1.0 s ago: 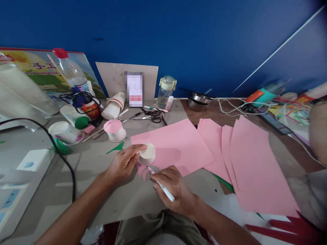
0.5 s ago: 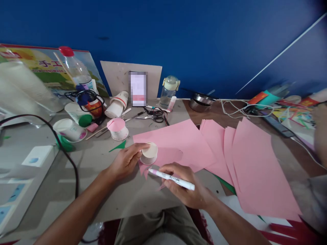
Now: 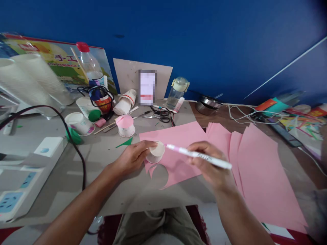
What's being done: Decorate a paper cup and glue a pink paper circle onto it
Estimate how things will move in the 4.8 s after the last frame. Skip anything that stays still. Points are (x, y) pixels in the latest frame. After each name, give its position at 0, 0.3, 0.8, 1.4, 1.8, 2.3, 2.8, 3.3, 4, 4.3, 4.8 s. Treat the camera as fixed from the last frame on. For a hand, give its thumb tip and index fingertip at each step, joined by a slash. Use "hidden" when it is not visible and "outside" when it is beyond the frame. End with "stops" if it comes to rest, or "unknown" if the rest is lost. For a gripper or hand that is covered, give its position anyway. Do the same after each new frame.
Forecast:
white paper cup: (156, 152) (156, 152) (156, 151) (157, 151) (157, 151) (157, 151) (157, 151) (157, 151) (158, 147) (168, 127) (152, 120)
white marker pen: (199, 156) (175, 119) (137, 132) (137, 136) (137, 136) (143, 131) (157, 127) (190, 127) (165, 134) (186, 114) (161, 109)
left hand: (148, 150)/(157, 145) (147, 153)/(158, 151) (146, 154)/(157, 151) (147, 153)/(159, 151) (147, 154)/(158, 152) (146, 154)/(159, 151) (146, 153)/(159, 150) (146, 154)/(156, 151) (143, 149)/(150, 141) (138, 140)/(136, 130) (143, 140)/(142, 135)
right hand: (190, 156)/(186, 150) (172, 118)/(169, 120) (137, 138)/(138, 136) (139, 147)/(140, 142) (138, 144)/(139, 143) (142, 137)/(143, 134) (156, 131)/(156, 128) (189, 128)/(187, 126) (159, 152)/(161, 131) (176, 125)/(182, 110) (151, 121)/(157, 106)

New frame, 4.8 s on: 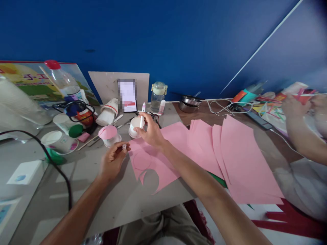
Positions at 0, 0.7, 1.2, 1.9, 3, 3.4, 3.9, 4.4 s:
white marker pen: (143, 116) (150, 123) (151, 134) (145, 139) (144, 145) (158, 131) (162, 116) (162, 115)
white marker cap: (124, 148) (126, 149) (130, 149) (133, 150) (133, 156) (140, 139) (157, 111) (156, 110)
left hand: (128, 148)/(127, 144) (128, 149)/(130, 145) (133, 151)/(133, 147) (132, 153)/(135, 149) (131, 158)/(128, 140) (127, 150)/(128, 141) (133, 154)/(135, 153) (132, 155)/(135, 152)
right hand: (134, 128)/(138, 114) (150, 125)/(148, 122) (152, 134)/(146, 135) (145, 138)/(141, 140) (142, 143)/(139, 147) (160, 127)/(155, 129) (160, 129)/(160, 122) (158, 129)/(160, 120)

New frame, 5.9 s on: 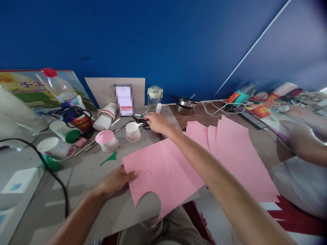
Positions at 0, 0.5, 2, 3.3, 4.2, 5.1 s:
pink paper sheet with round cutout: (166, 174) hidden (123, 130) stops
black-handled scissors: (144, 125) (145, 124) (147, 170) (136, 159) stops
right hand: (151, 121)/(146, 121) (148, 124)/(142, 121) (144, 180)/(143, 174) (128, 166)/(132, 163) (132, 163)/(133, 162) (132, 163)/(132, 161)

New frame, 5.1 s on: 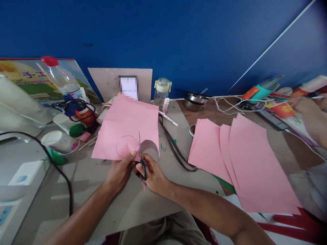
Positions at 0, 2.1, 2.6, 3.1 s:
left hand: (138, 152)/(137, 158) (128, 147)/(126, 147) (128, 148)/(127, 148) (129, 149)/(129, 151)
right hand: (136, 163)/(136, 159) (131, 171)/(133, 163) stops

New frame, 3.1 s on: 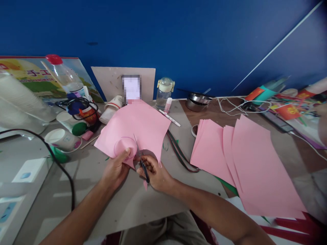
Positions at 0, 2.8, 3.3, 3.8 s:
right hand: (134, 170)/(137, 162) (136, 171)/(139, 160) (135, 171)/(142, 165) (137, 171)/(144, 163)

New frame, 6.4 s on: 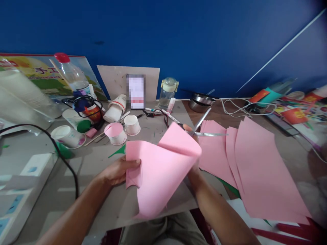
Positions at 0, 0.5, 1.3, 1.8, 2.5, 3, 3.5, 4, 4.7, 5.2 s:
pink paper sheet with round cutout: (162, 167) (157, 153) (162, 167) (164, 159) (163, 149) (163, 148) (164, 147) (166, 146) (170, 144) (166, 147)
black-handled scissors: (178, 129) (200, 109) (151, 131) (166, 115) (161, 157) (161, 169) (154, 175) (150, 169) (149, 167) (149, 166)
left hand: (142, 163)/(143, 159) (136, 150)/(136, 147) (139, 155)/(139, 154) (141, 155)/(140, 158) (135, 150)/(135, 150) (136, 149)/(137, 149) (136, 150)/(139, 148) (138, 152)/(141, 151) (138, 153)/(142, 153) (138, 153)/(140, 154)

